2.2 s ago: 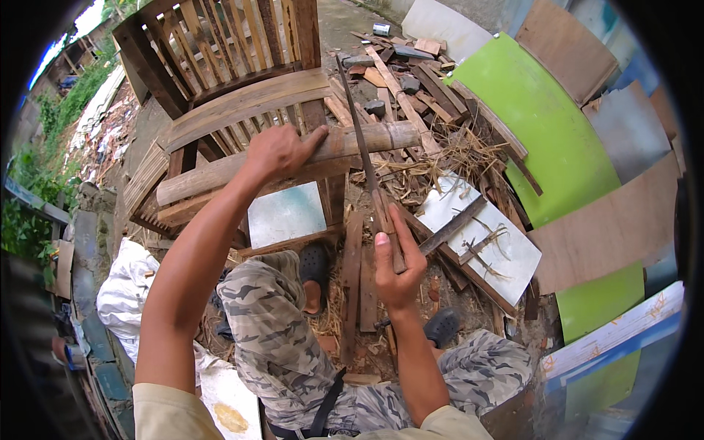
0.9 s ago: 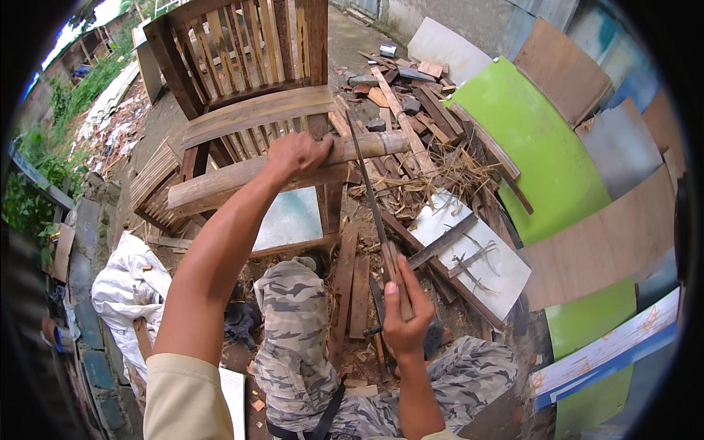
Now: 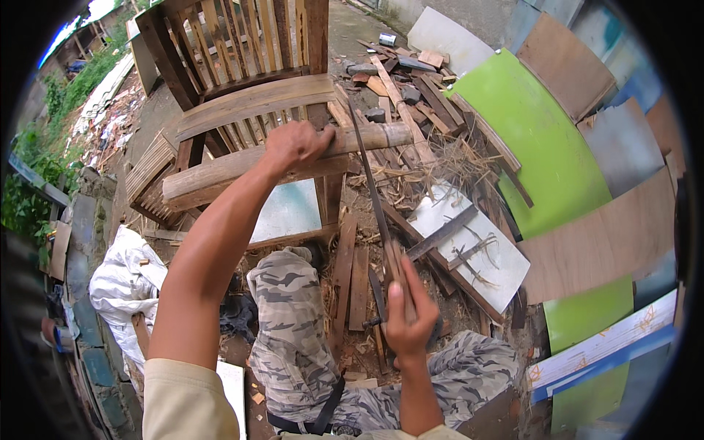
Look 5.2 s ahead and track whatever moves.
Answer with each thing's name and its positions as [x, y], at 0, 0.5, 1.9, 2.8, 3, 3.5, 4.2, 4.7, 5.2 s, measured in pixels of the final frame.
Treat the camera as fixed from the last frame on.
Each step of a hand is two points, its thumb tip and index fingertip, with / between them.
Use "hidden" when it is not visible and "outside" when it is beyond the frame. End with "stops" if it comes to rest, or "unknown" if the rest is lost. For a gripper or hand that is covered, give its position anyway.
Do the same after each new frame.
hand saw with wooden handle: [382, 222] [376, 188] [391, 208] [386, 217] [386, 233] [375, 221] [388, 216] [389, 239] [389, 247]
left hand: [331, 129]/[301, 155] [335, 128]/[304, 153] [330, 125]/[305, 143] [334, 126]/[301, 147] [334, 125]/[300, 147] [333, 124]/[301, 150] [322, 114]/[298, 135] [340, 150]/[295, 146] [311, 178]/[285, 147]
right hand: [393, 274]/[402, 245] [390, 232]/[400, 207] [411, 269]/[420, 240] [396, 283]/[408, 255] [395, 302]/[408, 274] [381, 286]/[394, 260] [400, 281]/[412, 255] [400, 304]/[413, 278] [398, 313]/[409, 284]

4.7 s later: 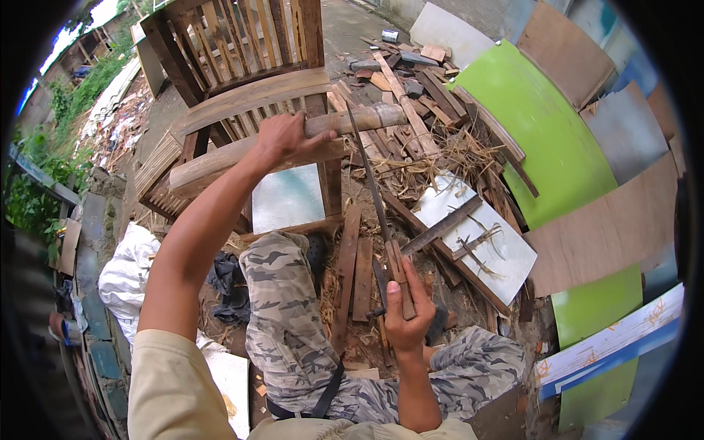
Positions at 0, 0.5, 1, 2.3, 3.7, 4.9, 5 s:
hand saw with wooden handle: [381, 218] [380, 226] [384, 232] [385, 239] [373, 229] [367, 139] [375, 214]
thick bamboo pole: [284, 136] [286, 140] [286, 144] [289, 149] [291, 153] [295, 149] [289, 152]
left hand: [335, 136]/[293, 135] [309, 165]/[283, 136] [315, 163]/[286, 139] [347, 125]/[311, 105] [337, 133]/[298, 109] [355, 129]/[310, 104] [354, 131]/[309, 110]
right hand: [392, 284]/[406, 257] [390, 293]/[402, 264] [396, 298]/[408, 271] [395, 311]/[410, 282] [381, 291]/[394, 261] [377, 203]/[389, 181] [384, 280]/[397, 253]

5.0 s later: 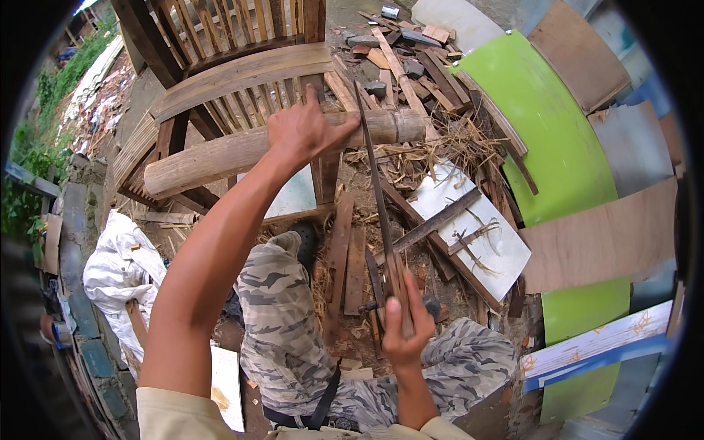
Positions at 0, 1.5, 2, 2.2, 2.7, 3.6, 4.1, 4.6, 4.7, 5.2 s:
hand saw with wooden handle: [384, 223] [385, 196] [380, 135] [391, 243] [386, 164] [392, 188] [393, 198] [407, 229] [389, 166] [390, 138]
left hand: [360, 120]/[306, 90] [349, 108]/[305, 84] [355, 110]/[313, 84] [344, 111]/[305, 87] [349, 110]/[309, 87] [350, 109]/[298, 79] [338, 111]/[290, 83] [343, 112]/[295, 82] [345, 110]/[296, 79] [352, 111]/[300, 79]
right hand: [391, 298]/[406, 268] [400, 270]/[412, 237] [396, 205]/[411, 175] [405, 315]/[418, 280] [399, 229]/[412, 201] [384, 246]/[407, 202] [388, 274]/[405, 230] [404, 313]/[420, 264] [386, 218]/[406, 180] [388, 186]/[408, 156]

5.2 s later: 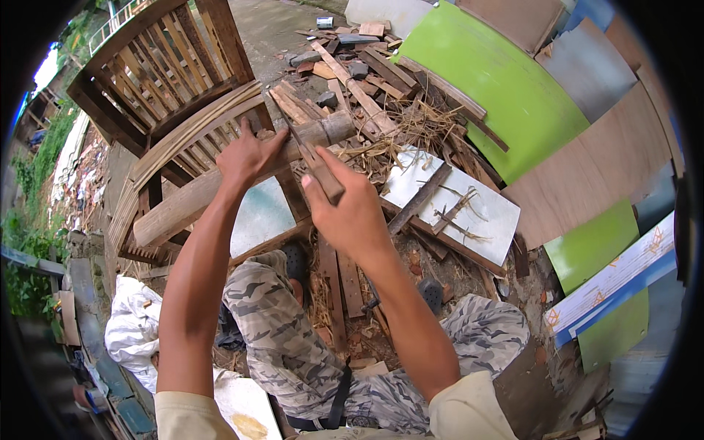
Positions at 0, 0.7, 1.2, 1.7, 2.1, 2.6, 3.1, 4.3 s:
hand saw with wooden handle: [301, 145] [307, 169] [299, 143] [306, 186] [299, 167] [312, 205] [311, 201] [325, 215]
left hand: [286, 132]/[237, 119] [286, 132]/[239, 123] [292, 129]/[245, 117] [285, 133]/[240, 124] [275, 130]/[238, 122] [269, 133]/[238, 126] stops
right hand: [309, 185]/[326, 154] [325, 212]/[340, 175] [315, 189]/[331, 159] [329, 248]/[345, 207] [320, 215]/[333, 177] [340, 272]/[354, 228] [337, 268]/[350, 222] [355, 263]/[353, 213]

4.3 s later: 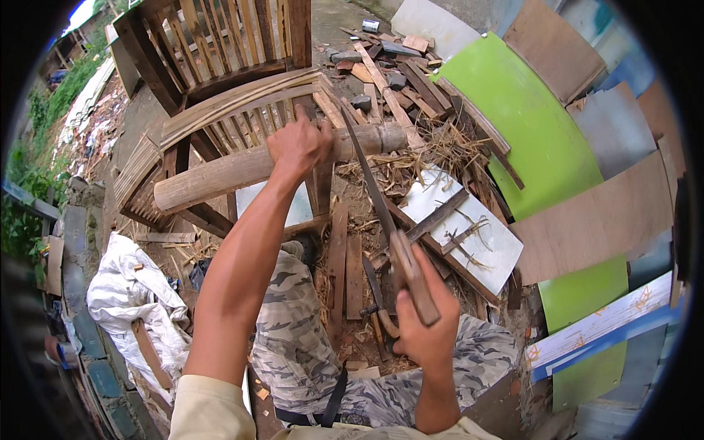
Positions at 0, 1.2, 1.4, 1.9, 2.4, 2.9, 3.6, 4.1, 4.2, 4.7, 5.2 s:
hand saw with wooden handle: [384, 216] [362, 157] [377, 194] [382, 192] [379, 193] [388, 221] [372, 147] [368, 155] [373, 219] [383, 246] [392, 248]
left hand: [324, 118]/[295, 107] [322, 123]/[299, 111] [322, 121]/[299, 110] [327, 162]/[301, 115] [323, 153]/[288, 121] [328, 167]/[289, 143] [336, 161]/[301, 141] [333, 159]/[298, 139] [324, 163]/[289, 146] [330, 162]/[295, 143] [325, 156]/[291, 141]
right hand: [402, 266]/[411, 219] [378, 219]/[386, 181] [393, 261]/[405, 224] [394, 257]/[405, 220] [394, 257]/[403, 216] [404, 289]/[414, 246] [386, 201]/[392, 165] [382, 220]/[392, 181] [384, 286]/[394, 249] [393, 313]/[404, 284] [404, 319]/[417, 278]

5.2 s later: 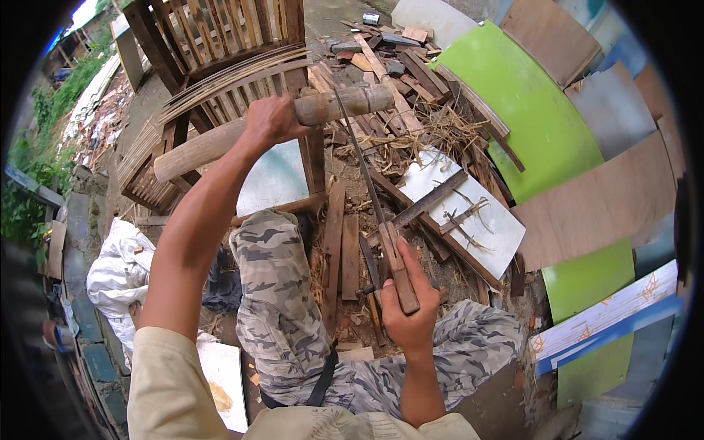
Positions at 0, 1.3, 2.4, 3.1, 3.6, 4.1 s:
hand saw with wooden handle: [376, 206] [356, 160] [359, 127] [372, 217] [376, 206] [366, 176]
right hand: [391, 283]/[403, 237] [370, 233]/[376, 197] [375, 187]/[379, 147] [384, 289]/[393, 255] [387, 283]/[396, 247] [382, 248]/[389, 209]

